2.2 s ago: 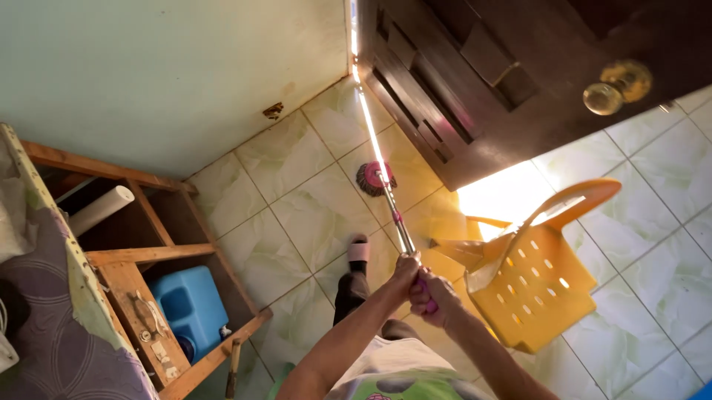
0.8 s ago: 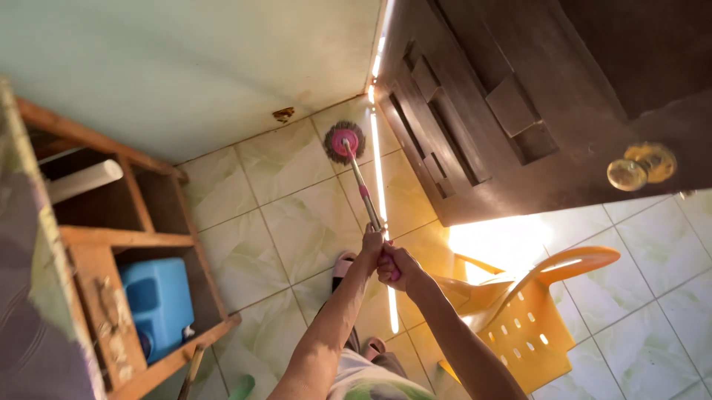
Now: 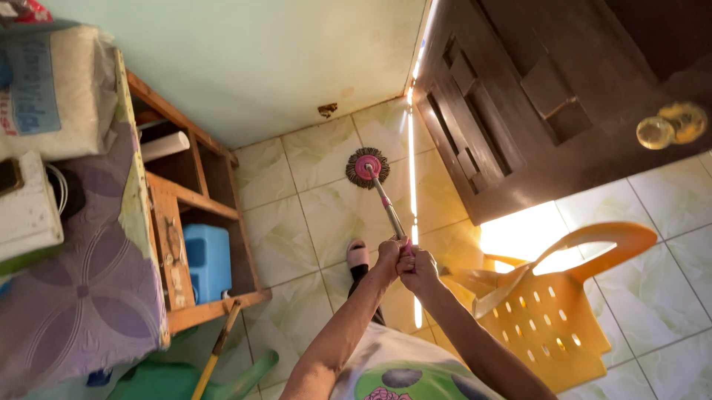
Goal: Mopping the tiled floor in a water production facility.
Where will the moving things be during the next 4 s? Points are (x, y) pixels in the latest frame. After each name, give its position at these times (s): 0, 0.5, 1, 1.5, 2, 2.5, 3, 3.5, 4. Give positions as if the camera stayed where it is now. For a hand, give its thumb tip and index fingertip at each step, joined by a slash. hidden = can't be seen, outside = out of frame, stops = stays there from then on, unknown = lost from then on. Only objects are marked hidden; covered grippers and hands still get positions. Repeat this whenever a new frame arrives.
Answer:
pink spin mop with metal handle: (386, 202) (394, 110) (396, 101) (320, 129) (288, 141) (405, 97) (410, 84) (326, 124) (242, 151)
left hand: (404, 234)/(406, 237) (409, 141)/(410, 145) (422, 138)/(422, 141) (339, 163)/(343, 168) (323, 165)/(321, 166) (439, 130)/(428, 132) (431, 121)/(429, 125) (341, 159)/(333, 163) (259, 179)/(261, 182)
right hand: (408, 243)/(408, 245) (415, 150)/(415, 149) (410, 138)/(417, 134) (332, 174)/(343, 155) (333, 174)/(329, 160) (445, 136)/(447, 126) (421, 121)/(423, 115) (323, 173)/(336, 157) (247, 200)/(261, 180)

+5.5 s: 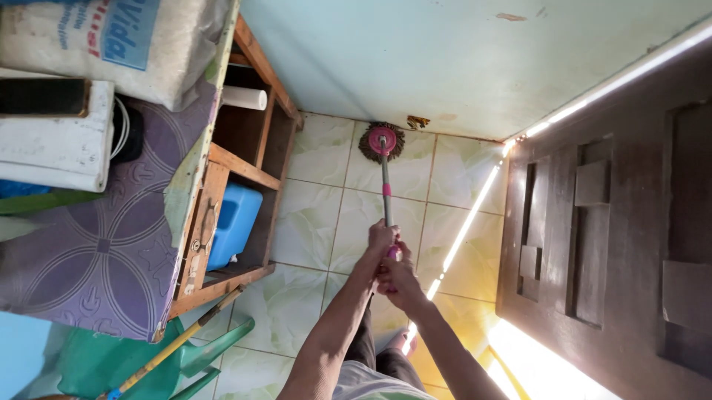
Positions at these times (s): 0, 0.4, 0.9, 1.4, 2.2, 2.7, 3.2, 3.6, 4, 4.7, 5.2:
pink spin mop with metal handle: (386, 189) (315, 172) (317, 171) (362, 177) (372, 149) (372, 154) (367, 183) (370, 185) (346, 165) (352, 165) (354, 188)
left hand: (396, 227)/(394, 227) (330, 207)/(330, 209) (330, 208)/(330, 210) (396, 207)/(396, 209) (405, 175)/(406, 177) (405, 175)/(404, 176) (406, 204)/(407, 207) (408, 205)/(405, 208) (388, 181)/(386, 181) (393, 186)/(391, 187) (400, 198)/(397, 201)
right hand: (384, 261)/(395, 243) (314, 241)/(327, 215) (311, 243)/(325, 216) (399, 245)/(397, 214) (423, 196)/(415, 173) (424, 189)/(417, 171) (430, 221)/(417, 197) (434, 224)/(420, 200) (411, 194)/(406, 183) (418, 198)/(419, 205) (431, 209)/(437, 213)

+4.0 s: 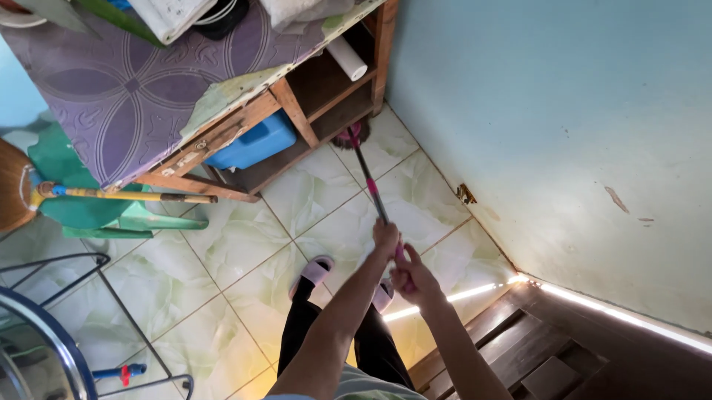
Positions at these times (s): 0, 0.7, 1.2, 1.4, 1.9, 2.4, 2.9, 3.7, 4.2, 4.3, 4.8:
pink spin mop with metal handle: (372, 186) (377, 190) (362, 209) (369, 231) (348, 227) (338, 257) (311, 263) (358, 182) (328, 258) (328, 256) (316, 253)
left hand: (394, 226)/(393, 224) (395, 234)/(392, 233) (391, 249)/(387, 248) (400, 273)/(396, 275) (382, 265)/(378, 266) (375, 291)/(368, 291) (350, 290)/(348, 293) (383, 222)/(375, 222) (332, 307)/(326, 298) (326, 301)/(321, 293) (300, 284)/(300, 300)
right hand: (400, 260)/(405, 245) (404, 266)/(399, 272) (406, 283)/(407, 291) (414, 306)/(413, 321) (394, 301)/(390, 305) (391, 327)/(389, 334) (366, 323)/(366, 334) (382, 255)/(379, 254) (312, 353)/(307, 351) (302, 350)/(297, 346) (263, 313)/(269, 304)

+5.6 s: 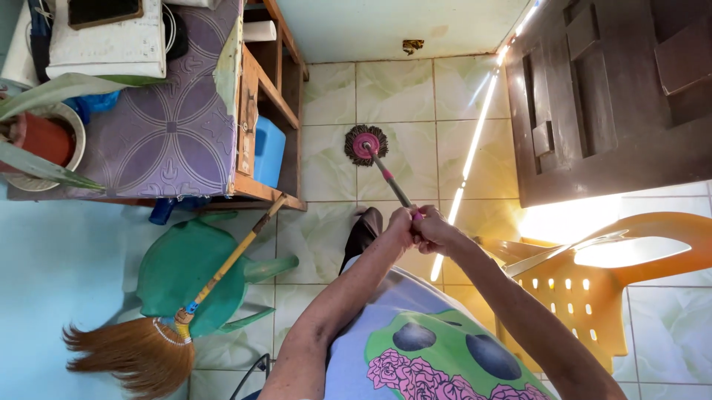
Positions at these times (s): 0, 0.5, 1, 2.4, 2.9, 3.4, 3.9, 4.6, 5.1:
pink spin mop with metal handle: (387, 174) (369, 126) (352, 83) (426, 171) (418, 152) (440, 75) (444, 74) (457, 151) (470, 103)
left hand: (415, 204)/(422, 213) (395, 143)/(398, 153) (382, 120)/(384, 129) (424, 214)/(420, 212) (411, 193)/(408, 193) (429, 111)/(427, 118) (432, 116)/(429, 121) (448, 185)/(447, 194) (462, 145)/(456, 146)
right hand: (412, 218)/(415, 211) (391, 149)/(388, 142) (372, 122)/(370, 117) (427, 225)/(428, 211) (418, 204)/(419, 186) (431, 111)/(431, 106) (438, 113)/(441, 107) (444, 187)/(448, 184) (468, 140)/(467, 140)

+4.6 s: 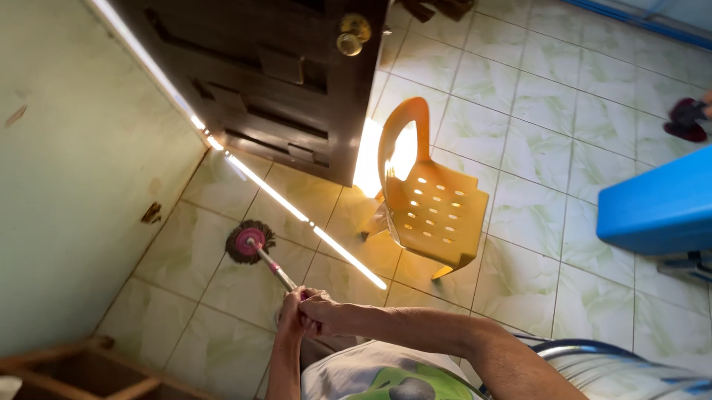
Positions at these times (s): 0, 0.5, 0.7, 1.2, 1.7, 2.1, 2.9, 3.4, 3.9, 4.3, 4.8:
pink spin mop with metal handle: (274, 268) (238, 231) (215, 210) (198, 184) (197, 156) (283, 158) (358, 170) (308, 204) (280, 231) (245, 213) (248, 200)
left hand: (304, 282)/(311, 290) (275, 249)/(274, 253) (255, 232)/(252, 236) (244, 209)/(238, 212) (240, 187)/(249, 196) (309, 197)/(296, 196) (378, 204)/(379, 205) (331, 227)/(339, 227) (325, 258)/(334, 263) (284, 238)/(285, 241) (293, 234)/(282, 238)
right hand: (297, 305)/(296, 303) (267, 258)/(266, 261) (240, 236)/(236, 240) (223, 208)/(217, 206) (225, 183)/(220, 187) (302, 188)/(297, 188) (381, 216)/(389, 203) (360, 236)/(356, 218) (321, 259)/(319, 254) (288, 245)/(281, 246) (292, 239)/(285, 235)

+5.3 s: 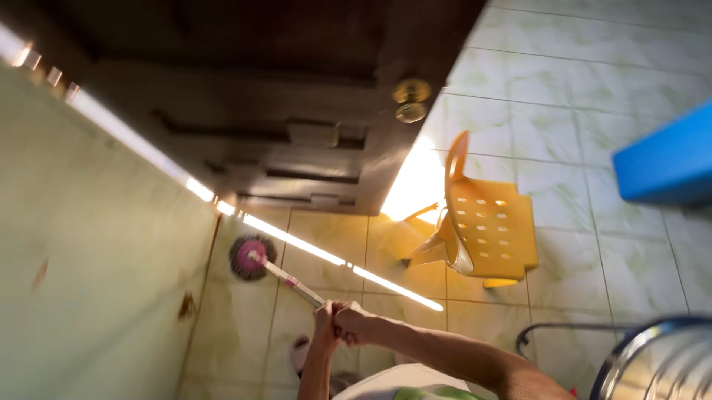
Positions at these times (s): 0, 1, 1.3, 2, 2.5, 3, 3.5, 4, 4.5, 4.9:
pink spin mop with metal handle: (290, 281) (313, 234) (281, 236) (372, 241) (401, 245) (413, 260) (425, 289) (450, 275) (455, 272) (479, 250)
left hand: (329, 301)/(337, 308) (349, 277)/(356, 290) (312, 274)/(319, 283) (401, 282)/(402, 290) (428, 296)/(431, 307) (430, 301)/(432, 311) (438, 327)/(442, 339) (467, 307)/(473, 316) (475, 301)/(478, 309) (497, 272)/(503, 281)
right hand: (334, 319)/(323, 317) (342, 280)/(337, 271) (303, 282)/(297, 271) (402, 293)/(397, 288) (428, 298)/(423, 291) (427, 318)/(426, 313) (441, 352)/(438, 341) (467, 323)/(470, 324) (477, 321)/(476, 314) (520, 296)/(515, 290)

